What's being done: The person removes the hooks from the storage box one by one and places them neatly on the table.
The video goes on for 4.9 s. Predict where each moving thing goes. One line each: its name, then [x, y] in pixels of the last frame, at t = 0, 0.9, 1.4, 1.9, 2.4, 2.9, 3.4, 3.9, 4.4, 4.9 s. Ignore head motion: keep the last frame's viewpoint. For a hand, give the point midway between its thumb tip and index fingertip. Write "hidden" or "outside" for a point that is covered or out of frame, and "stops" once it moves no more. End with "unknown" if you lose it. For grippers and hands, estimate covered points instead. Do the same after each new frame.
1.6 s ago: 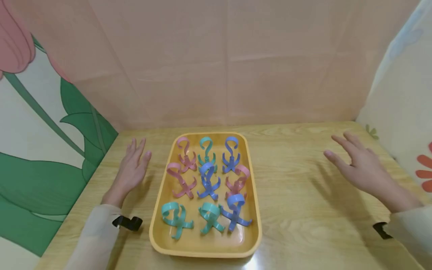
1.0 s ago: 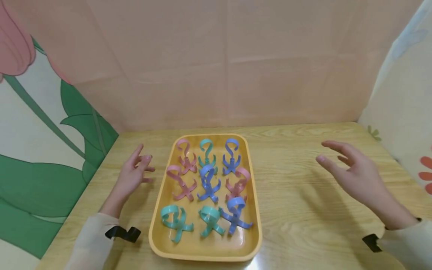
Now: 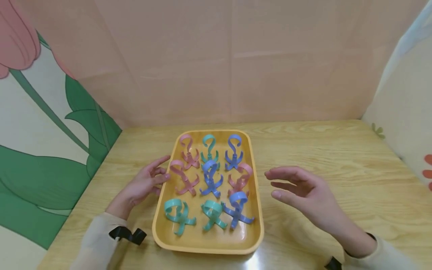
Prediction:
blue plastic four-prong hook: [238, 209] [238, 209] [238, 209] [237, 209] [238, 208] [244, 204] [262, 196] [282, 177] [283, 157] [274, 150]
right hand: [281, 184] [247, 195] [240, 198] [238, 203] [240, 201] [247, 195] [271, 188] [290, 166] [291, 144] [280, 136]

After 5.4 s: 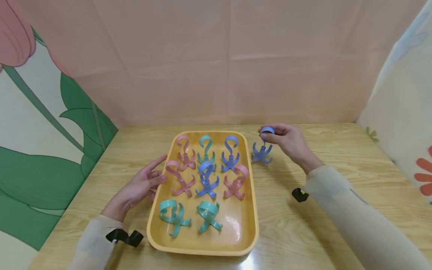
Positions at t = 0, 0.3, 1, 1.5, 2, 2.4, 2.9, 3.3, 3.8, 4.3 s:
right hand: [270, 132] [266, 130] [267, 130] [267, 131] [273, 123] [271, 125] [261, 144] [251, 157] [241, 169] [240, 170]

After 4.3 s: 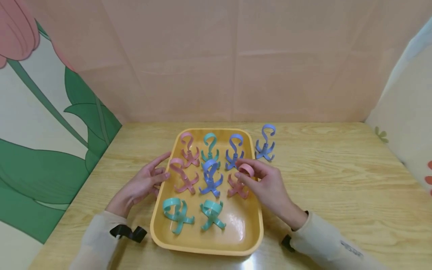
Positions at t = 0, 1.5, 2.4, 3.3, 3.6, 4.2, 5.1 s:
pink plastic four-prong hook: [240, 181] [240, 182] [244, 179] [283, 161] [295, 156] [298, 148] [293, 144]
right hand: [244, 169] [244, 172] [249, 169] [292, 146] [303, 142] [305, 132] [300, 128]

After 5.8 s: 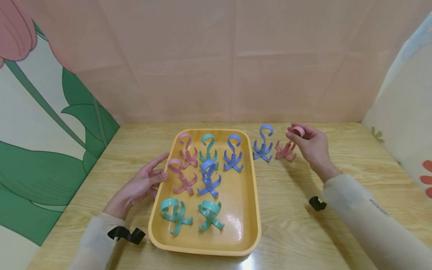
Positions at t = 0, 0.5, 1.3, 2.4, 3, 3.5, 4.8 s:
right hand: [297, 129] [299, 124] [264, 158] [217, 201] [209, 207] [208, 211] [212, 213]

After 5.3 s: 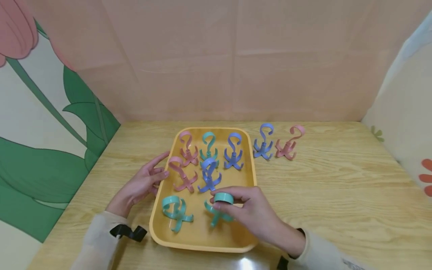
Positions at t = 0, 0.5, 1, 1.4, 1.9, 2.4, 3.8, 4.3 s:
teal plastic four-prong hook: [220, 209] [233, 195] [257, 180] [283, 170] [308, 160] [323, 152] [315, 143] [314, 143]
right hand: [220, 203] [237, 188] [267, 172] [293, 162] [319, 148] [333, 140] [322, 131] [321, 134]

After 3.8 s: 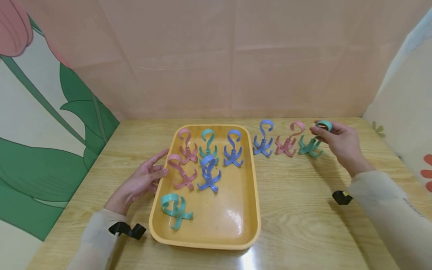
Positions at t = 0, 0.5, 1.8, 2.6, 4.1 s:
right hand: [322, 127] [321, 130] [336, 118] [280, 155] [181, 204]

